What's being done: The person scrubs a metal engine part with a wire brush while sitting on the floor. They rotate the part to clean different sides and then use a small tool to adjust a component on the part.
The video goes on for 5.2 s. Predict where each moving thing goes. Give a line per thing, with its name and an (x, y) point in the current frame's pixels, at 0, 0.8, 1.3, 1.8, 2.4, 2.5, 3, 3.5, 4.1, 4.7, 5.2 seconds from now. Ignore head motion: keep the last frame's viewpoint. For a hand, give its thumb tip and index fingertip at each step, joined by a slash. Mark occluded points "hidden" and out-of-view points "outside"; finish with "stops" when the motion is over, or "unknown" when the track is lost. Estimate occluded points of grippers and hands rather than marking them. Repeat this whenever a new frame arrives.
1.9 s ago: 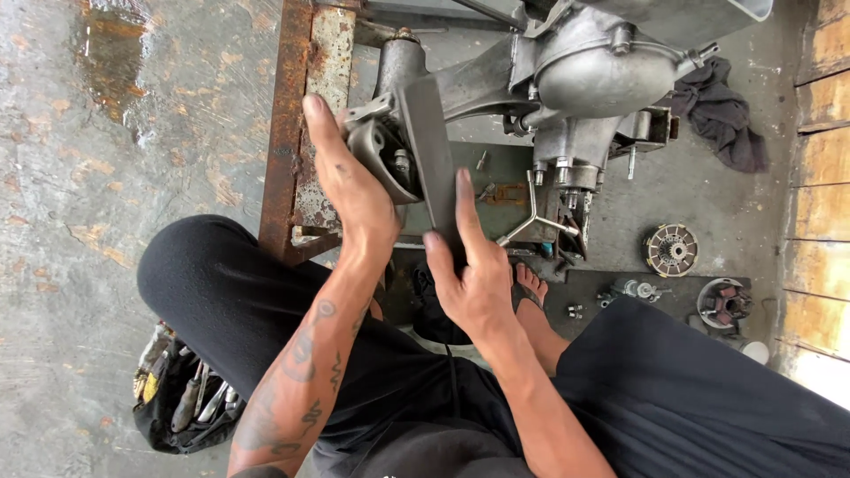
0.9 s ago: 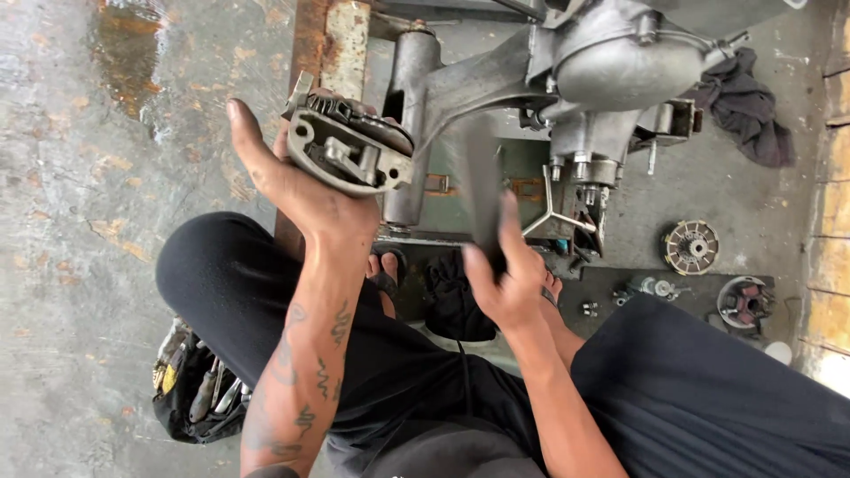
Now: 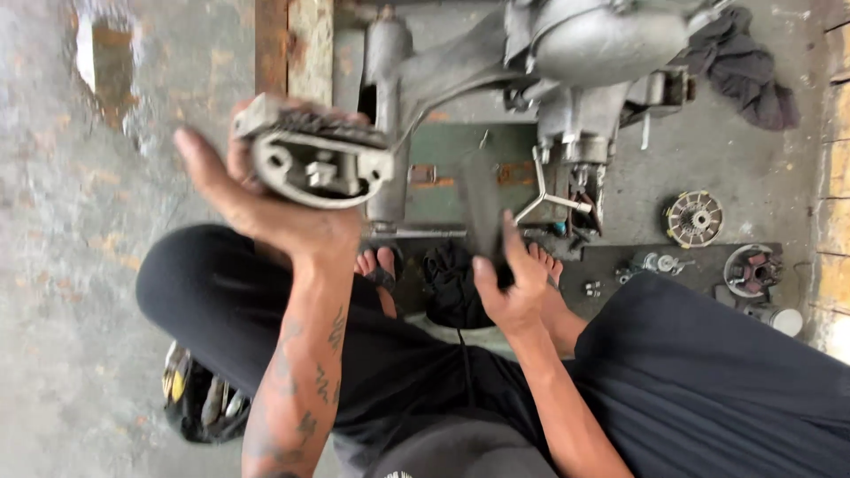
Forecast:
metal gear selector housing with spring: (315, 157) (348, 146) (337, 154) (347, 160) (292, 144) (318, 152) (308, 172) (350, 135) (352, 153) (335, 157) (351, 181)
wire brush with flat dark handle: (483, 215) (417, 137) (395, 142) (415, 185) (452, 247) (482, 218) (409, 213) (401, 186) (434, 202) (446, 237) (446, 237)
left hand: (182, 147)/(284, 113) (252, 127)/(321, 129) (249, 139)/(306, 135) (261, 140)/(328, 135) (174, 133)/(275, 113) (185, 134)/(294, 101) (216, 183)/(291, 143) (252, 130)/(324, 105) (269, 128)/(347, 114) (227, 138)/(305, 125) (235, 166)/(350, 148)
right hand: (482, 257)/(505, 218) (424, 225)/(455, 157) (426, 222)/(436, 158) (447, 260)/(455, 204) (486, 288)/(487, 237) (505, 278)/(516, 227) (438, 290)/(444, 233) (454, 255)/(461, 220) (462, 269)/(474, 221) (474, 291)/(484, 248) (456, 294)/(487, 242)

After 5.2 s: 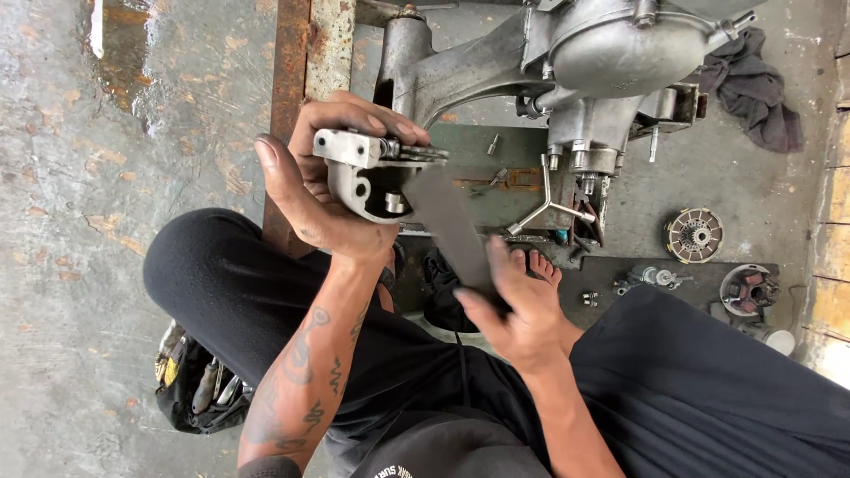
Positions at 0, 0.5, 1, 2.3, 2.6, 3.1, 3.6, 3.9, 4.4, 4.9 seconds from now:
metal gear selector housing with spring: (375, 173) (392, 165) (373, 139) (406, 161) (389, 150) (419, 154) (417, 156) (440, 158) (537, 150) (556, 174)
wire brush with flat dark handle: (454, 236) (496, 233) (461, 236) (526, 176) (496, 179) (449, 141) hidden hidden hidden (494, 235)
left hand: (263, 149)/(375, 139) (291, 127)/(385, 132) (268, 106)/(350, 101) (309, 101)/(397, 116) (293, 112)/(372, 100) (323, 112)/(396, 111) (319, 105)/(401, 119) (349, 102)/(425, 118) (529, 191)/(505, 83) (542, 183)/(550, 120)
right hand: (461, 293)/(495, 244) (491, 287)/(529, 239) (477, 301)/(503, 245) (514, 232)/(510, 241) (488, 220)/(505, 203) (449, 205)/(472, 179) (471, 197)/(473, 191) (472, 189)/(447, 171) (536, 176)/(541, 139) (535, 189)/(577, 158)

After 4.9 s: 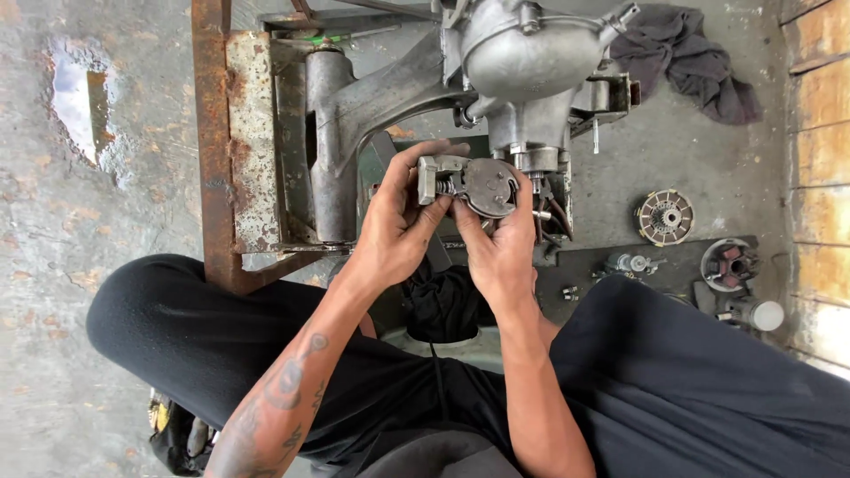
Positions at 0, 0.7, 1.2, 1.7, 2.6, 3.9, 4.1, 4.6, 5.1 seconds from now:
metal gear selector housing with spring: (469, 185) (415, 176) (379, 202) (413, 213) (377, 166) (374, 181) (354, 175) (361, 183) (347, 188)
small silver adjuster screw: (448, 188) (448, 188) (448, 188) (448, 188) (448, 188) (455, 183) (402, 138) (402, 147) (373, 193)
left hand: (453, 196)/(446, 136) (372, 177)/(396, 119) (355, 154)/(389, 131) (410, 185)/(404, 135) (404, 196)/(356, 123) (391, 221)/(361, 162) (417, 213)/(341, 136) (393, 210)/(353, 169) (376, 205)/(334, 165)
right hand: (455, 201)/(492, 166) (456, 228)/(456, 181) (440, 240)/(443, 192) (422, 251)/(429, 198) (475, 204)/(473, 189) (464, 190)/(478, 166) (418, 140)/(425, 109) (418, 158)/(427, 136) (386, 195)/(390, 175)

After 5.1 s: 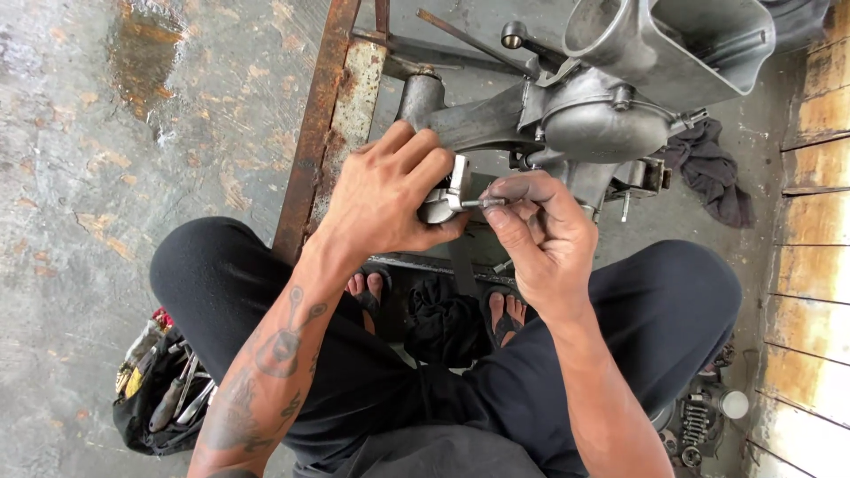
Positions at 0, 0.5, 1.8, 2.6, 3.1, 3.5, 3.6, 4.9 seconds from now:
metal gear selector housing with spring: (446, 194) (447, 196) (457, 205) (448, 199) (457, 210) stops
small silver adjuster screw: (483, 203) (483, 207) (482, 219) (484, 205) (483, 221) stops
left hand: (464, 215)/(446, 171) (463, 219)/(446, 174) (457, 228)/(461, 176) (459, 223)/(455, 172) (462, 232)/(463, 183) (460, 227)/(459, 176) stops
right hand: (492, 207)/(500, 192) (490, 209)/(497, 198) (498, 200)/(492, 241) (487, 204)/(485, 192) (492, 198)/(496, 246) (489, 215)/(490, 213) (486, 211)/(487, 217) (492, 211)/(487, 221)

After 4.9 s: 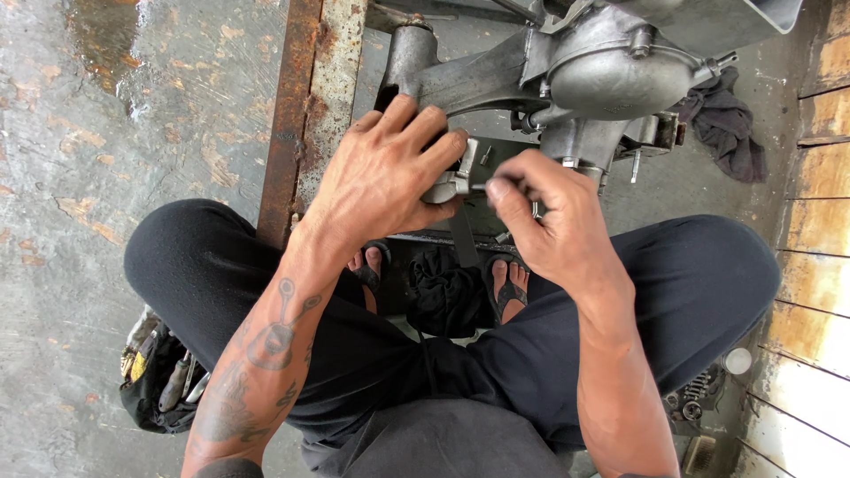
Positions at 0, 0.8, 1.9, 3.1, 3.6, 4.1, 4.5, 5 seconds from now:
right hand: (495, 182)/(489, 193) (495, 180)/(493, 191) (478, 187)/(488, 190) (491, 172)/(490, 218) (490, 172)/(494, 223) (492, 169)/(491, 219) (491, 178)/(490, 208) (489, 178)/(489, 203)

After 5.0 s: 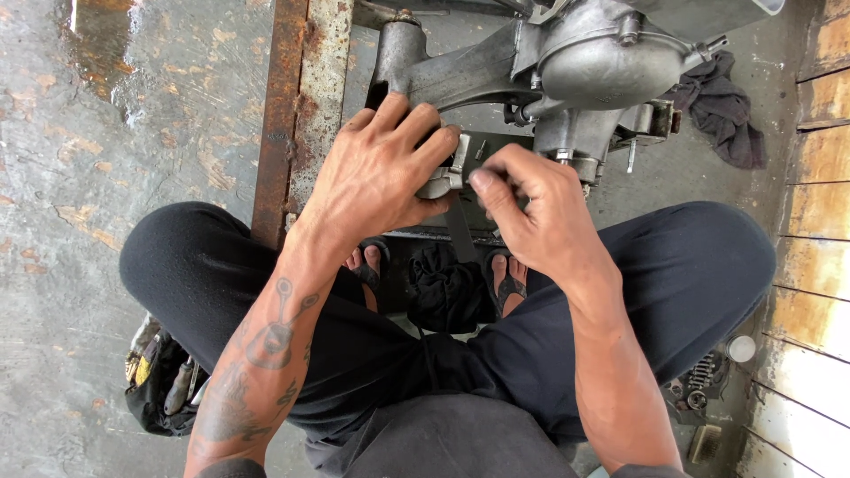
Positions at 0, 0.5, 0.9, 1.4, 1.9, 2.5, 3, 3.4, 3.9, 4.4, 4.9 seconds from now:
metal gear selector housing with spring: (445, 171) (445, 172) (445, 170) (450, 158) (427, 134) (424, 136) (435, 147) (433, 152) (427, 151) (422, 148) (418, 148)
small silver adjuster screw: (467, 181) (469, 183) (471, 180) (480, 173) (481, 163) (482, 163) (493, 159) (487, 175) (485, 173) (481, 173) (478, 174)
left hand: (450, 198)/(451, 139) (449, 200)/(454, 140) (448, 199)/(451, 139) (467, 185)/(457, 124) (380, 90)/(394, 108) (359, 92)/(388, 113) (376, 99)/(406, 146) (381, 100)/(404, 145) (370, 98)/(404, 131) (365, 95)/(403, 129) (360, 91)/(401, 124)
right hand: (478, 168)/(480, 194) (478, 166)/(485, 207) (476, 173)/(480, 193) (485, 161)/(481, 185) (486, 160)/(479, 180) (497, 149)/(487, 172) (510, 127)/(493, 173) (495, 142)/(497, 213) (497, 142)/(494, 214) (494, 145)/(491, 217) (488, 152)/(481, 221)

